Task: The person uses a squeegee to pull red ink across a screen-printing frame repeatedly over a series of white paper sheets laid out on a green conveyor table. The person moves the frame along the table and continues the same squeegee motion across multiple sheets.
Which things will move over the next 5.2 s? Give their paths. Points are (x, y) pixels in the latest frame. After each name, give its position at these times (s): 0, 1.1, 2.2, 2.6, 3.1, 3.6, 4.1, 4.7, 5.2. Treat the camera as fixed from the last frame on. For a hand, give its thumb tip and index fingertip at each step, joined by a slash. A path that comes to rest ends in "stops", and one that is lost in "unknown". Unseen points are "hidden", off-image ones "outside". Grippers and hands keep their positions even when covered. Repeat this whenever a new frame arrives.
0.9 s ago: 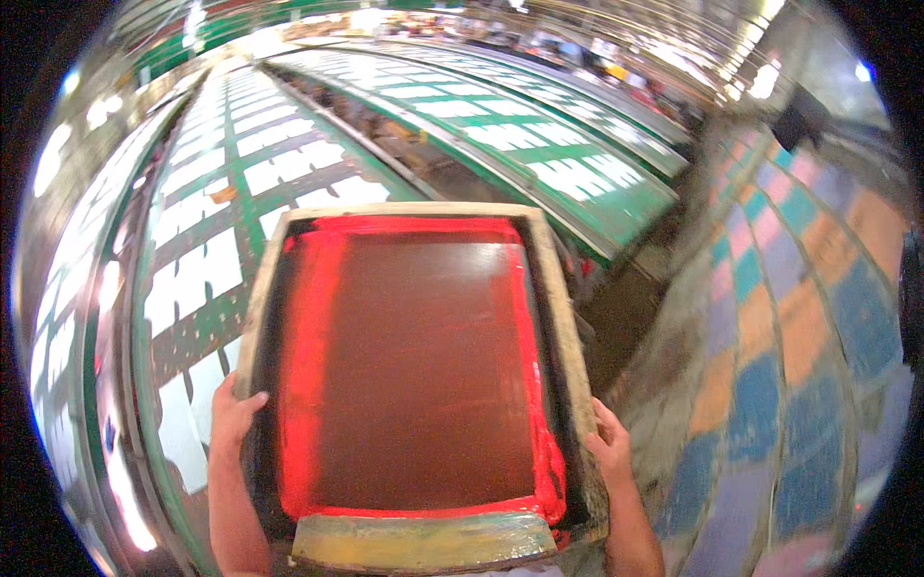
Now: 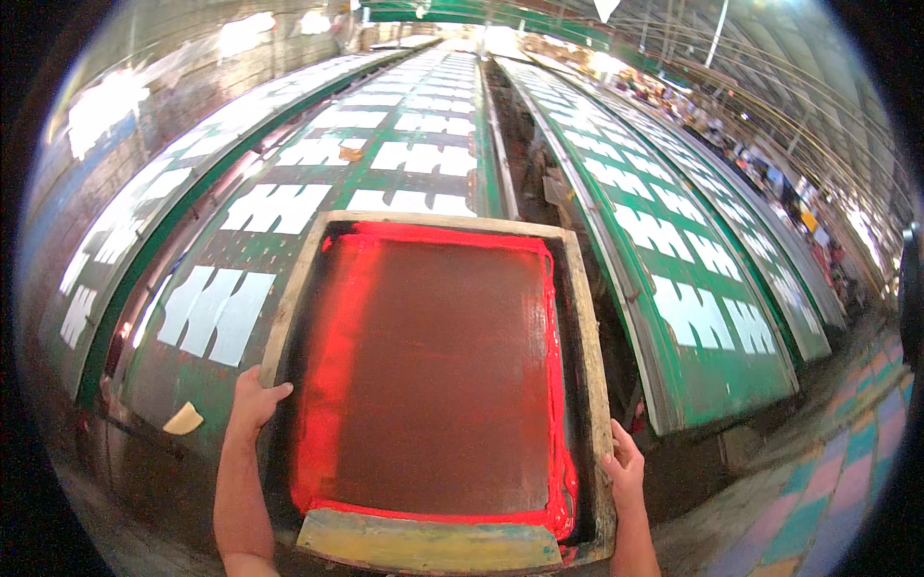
wooden screen-printing frame with red ink: (437, 378) (343, 499) (348, 396) (345, 390) (349, 398) (361, 375) (367, 366) (373, 373) (376, 389)
yellowish wooden squeegee: (429, 542) (527, 562) (503, 380) (502, 368) (506, 349) (496, 351) (502, 350) (426, 350) (283, 328)
left hand: (286, 388)/(277, 373) outside (380, 500)/(370, 511) (380, 496)/(367, 509) (377, 498)/(366, 515) (372, 477)/(355, 500) (369, 472)/(349, 494) (376, 476)/(358, 496) (383, 484)/(370, 507)
right hand: (602, 455)/(613, 420) (484, 404)/(451, 380) (433, 268)/(418, 265) (436, 258)/(419, 255) (513, 332)/(493, 329) (506, 348)/(489, 361) (513, 341)/(493, 357) (434, 345)/(416, 358) (291, 325)/(273, 336)

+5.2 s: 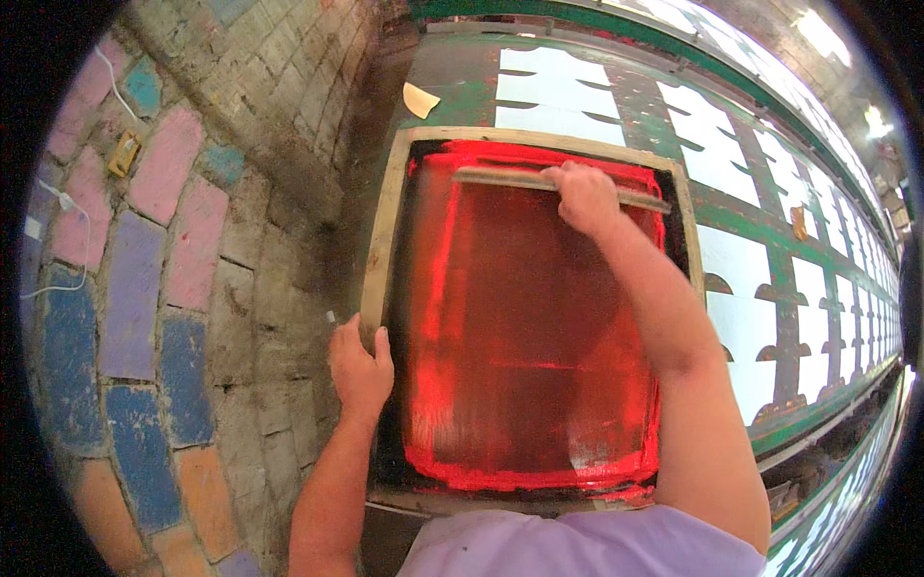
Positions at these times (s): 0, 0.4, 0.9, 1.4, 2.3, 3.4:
wooden screen-printing frame with red ink: (531, 314) (528, 315) (537, 323) (545, 302) (472, 285) (428, 313)
yellowish wooden squeegee: (563, 186) (574, 165) (569, 316) (552, 481) (557, 488) (557, 488)
left hand: (379, 331)/(355, 315) (377, 336)/(355, 320) (382, 319)/(359, 304) (384, 313)/(362, 299) (328, 383)/(292, 373) outside
right hand: (570, 194)/(549, 176) (583, 171)/(568, 160) (579, 328)/(568, 313) (530, 496)/(539, 471) (796, 320)/(801, 308) (795, 225)/(805, 222)

